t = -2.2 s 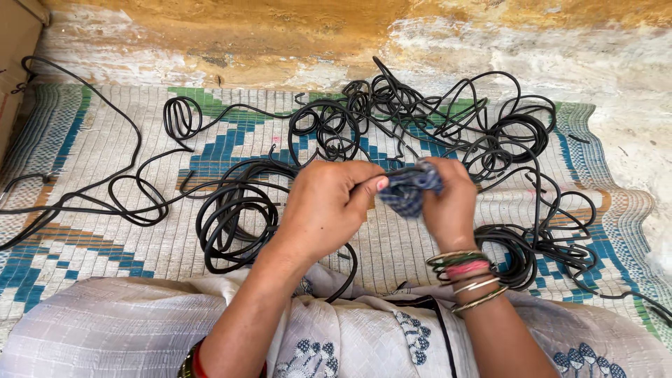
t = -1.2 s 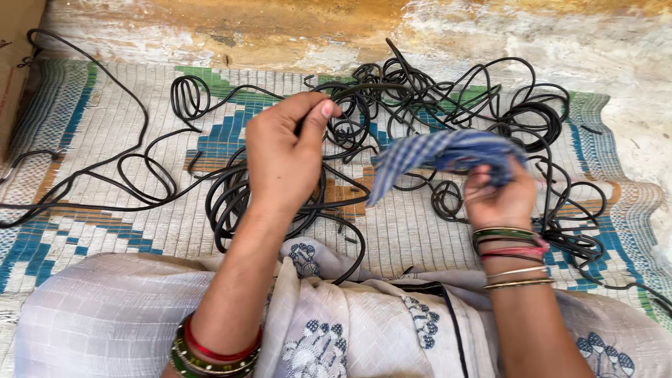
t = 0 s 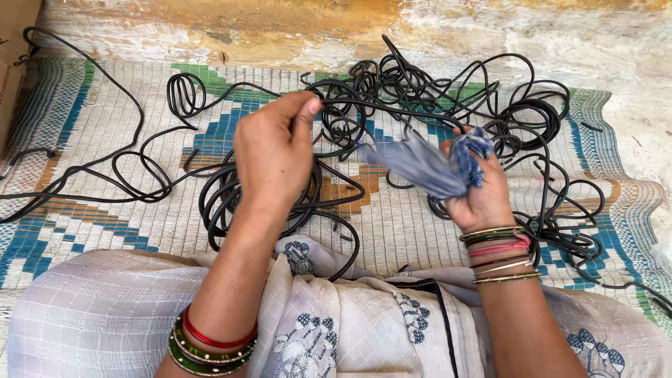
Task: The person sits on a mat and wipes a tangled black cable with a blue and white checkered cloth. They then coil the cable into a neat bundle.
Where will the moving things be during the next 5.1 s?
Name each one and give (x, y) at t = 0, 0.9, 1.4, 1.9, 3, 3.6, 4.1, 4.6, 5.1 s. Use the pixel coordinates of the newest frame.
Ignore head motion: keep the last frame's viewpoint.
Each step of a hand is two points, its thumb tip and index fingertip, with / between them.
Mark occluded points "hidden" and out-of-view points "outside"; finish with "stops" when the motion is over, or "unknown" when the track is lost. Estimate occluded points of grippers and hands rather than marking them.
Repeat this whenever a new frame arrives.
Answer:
blue and white checkered cloth: (441, 168) (432, 193) (425, 219) (409, 165) (425, 196) (409, 206) (399, 197) (436, 200) (401, 255)
long black cable: (368, 104) (405, 164) (365, 140) (383, 155) (408, 158) (395, 172) (392, 166) (390, 158) (408, 162)
left hand: (317, 103)/(314, 102) (405, 178)/(400, 135) (360, 142)/(350, 152) (384, 166)/(377, 169) (395, 165)/(387, 159) (399, 183)/(389, 182) (384, 175)/(381, 177) (371, 154)/(361, 157) (396, 162)/(382, 166)
right hand: (464, 144)/(461, 129) (423, 179)/(427, 151) (419, 210)/(406, 175) (426, 150)/(411, 132) (432, 156)/(431, 151) (408, 192)/(398, 170) (399, 185)/(389, 173) (431, 179)/(427, 171) (413, 177)/(401, 172)

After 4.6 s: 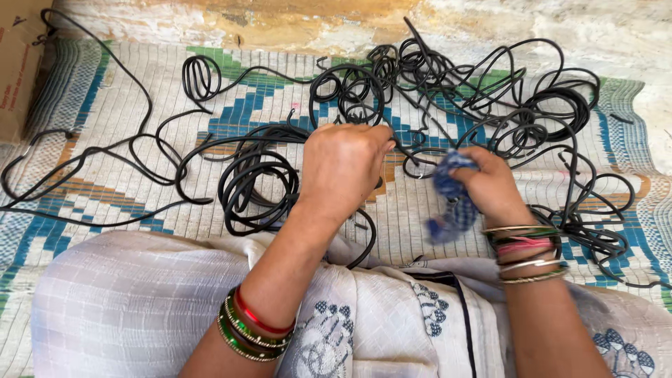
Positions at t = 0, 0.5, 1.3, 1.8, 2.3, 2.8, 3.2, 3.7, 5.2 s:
blue and white checkered cloth: (454, 196) (421, 249) stops
long black cable: (407, 152) (427, 156) (430, 170) (432, 147) (433, 143) (435, 139) (422, 149) (428, 154) (486, 148)
left hand: (390, 148)/(379, 151) (416, 157)/(401, 160) (417, 170)/(417, 181) (427, 172)/(443, 150) (428, 164)/(428, 129) (421, 146)/(413, 148) (415, 158)/(404, 159) (426, 163)/(411, 155) (464, 155)/(466, 142)
right hand: (447, 175)/(444, 166) (431, 172)/(419, 167) (445, 182)/(438, 180) (453, 150)/(446, 145) (452, 145)/(441, 137) (441, 150)/(440, 143) (420, 175)/(425, 130) (428, 167)/(434, 140) (484, 161)/(483, 135)

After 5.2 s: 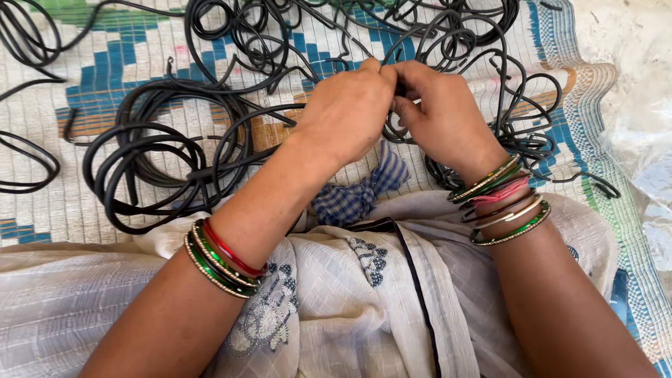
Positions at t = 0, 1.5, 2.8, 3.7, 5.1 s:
long black cable: (398, 88) (383, 94) (351, 118) (351, 129) (346, 103)
left hand: (378, 100)/(378, 85) (372, 96)/(360, 105) (345, 113)/(342, 114) (344, 111)/(339, 133) (334, 102)/(331, 99)
right hand: (397, 103)/(392, 75) (390, 91)/(383, 89) (362, 123)/(355, 110) (345, 143)/(342, 114) (351, 116)/(363, 114)

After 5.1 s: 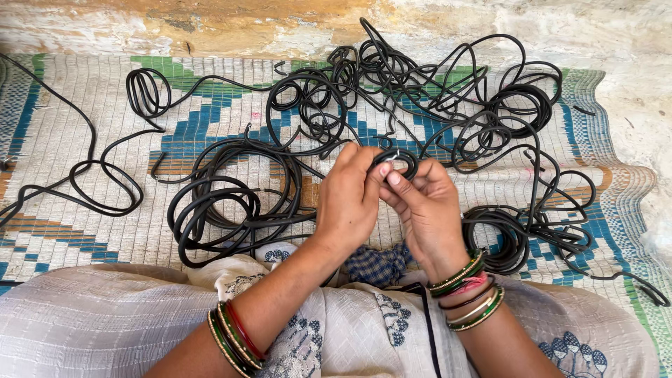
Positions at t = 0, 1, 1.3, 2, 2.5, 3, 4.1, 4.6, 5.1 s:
long black cable: (394, 164) (426, 163) (407, 169) (397, 184) (414, 173) (426, 167) (427, 161) (420, 158) (402, 175)
left hand: (385, 163)/(382, 160) (411, 149)/(416, 156) (401, 146)/(404, 166) (403, 176)/(394, 178) (406, 175)/(406, 177) (420, 182)/(429, 166) (402, 174)/(393, 179) (412, 176)/(408, 164) (386, 185)/(377, 178)
right hand: (396, 175)/(407, 173) (437, 154)/(445, 147) (410, 172)/(418, 167) (396, 193)/(395, 175) (422, 171)/(421, 161) (441, 164)/(437, 162) (429, 161)/(427, 152) (427, 162)/(425, 159) (399, 187)/(398, 159)

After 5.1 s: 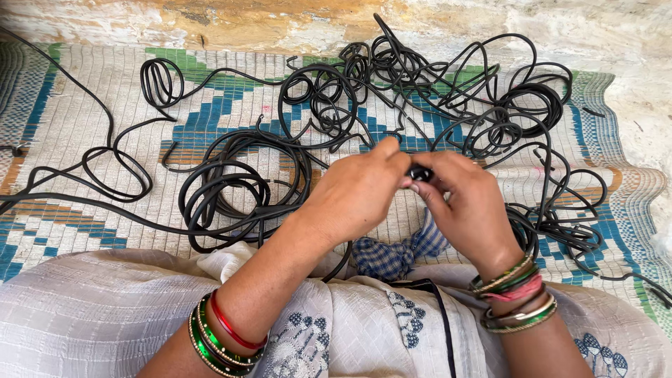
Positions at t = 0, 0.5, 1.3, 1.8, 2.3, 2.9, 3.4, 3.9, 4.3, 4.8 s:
long black cable: (420, 173) (439, 163) (430, 160) (411, 171) (435, 158) (438, 158) (429, 156) (430, 170) (438, 171) (455, 163)
left hand: (403, 183)/(393, 176) (415, 169)/(397, 170) (424, 162)/(414, 157) (406, 175)/(396, 168) (420, 171)/(420, 165) (422, 148)/(426, 178) (418, 147)/(408, 177) (428, 173)/(414, 180) (411, 168)/(398, 169) (437, 165)/(432, 159)
right hand: (416, 186)/(416, 156) (449, 163)/(450, 152) (433, 165)/(429, 163) (409, 181)/(413, 157) (443, 162)/(449, 143) (446, 164)/(440, 150) (424, 169)/(423, 151) (421, 183)/(425, 149) (444, 171)/(445, 155) (463, 163)/(459, 151)

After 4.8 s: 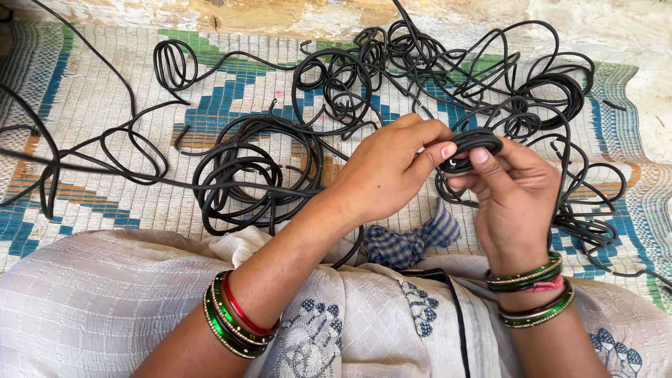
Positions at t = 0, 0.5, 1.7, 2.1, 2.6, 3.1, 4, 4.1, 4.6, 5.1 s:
long black cable: (469, 149) (452, 145) (481, 147) (468, 144) (459, 141) (445, 138) (447, 166) (444, 168) (453, 162) (456, 152)
left hand: (451, 150)/(446, 145) (441, 155)/(429, 141) (439, 165)/(423, 165) (442, 165)/(453, 137) (443, 158)/(445, 135) (436, 155)/(440, 136) (436, 162)/(406, 163) (440, 161)/(409, 161) (442, 153)/(419, 160) (467, 183)/(433, 159)
right hand: (477, 150)/(473, 137) (449, 153)/(442, 142) (484, 145)/(479, 139) (475, 148)/(465, 142) (463, 149)/(452, 147) (446, 155)/(438, 146) (453, 159)/(454, 137) (449, 160)/(450, 141) (458, 156)/(459, 137) (468, 152)/(465, 137)

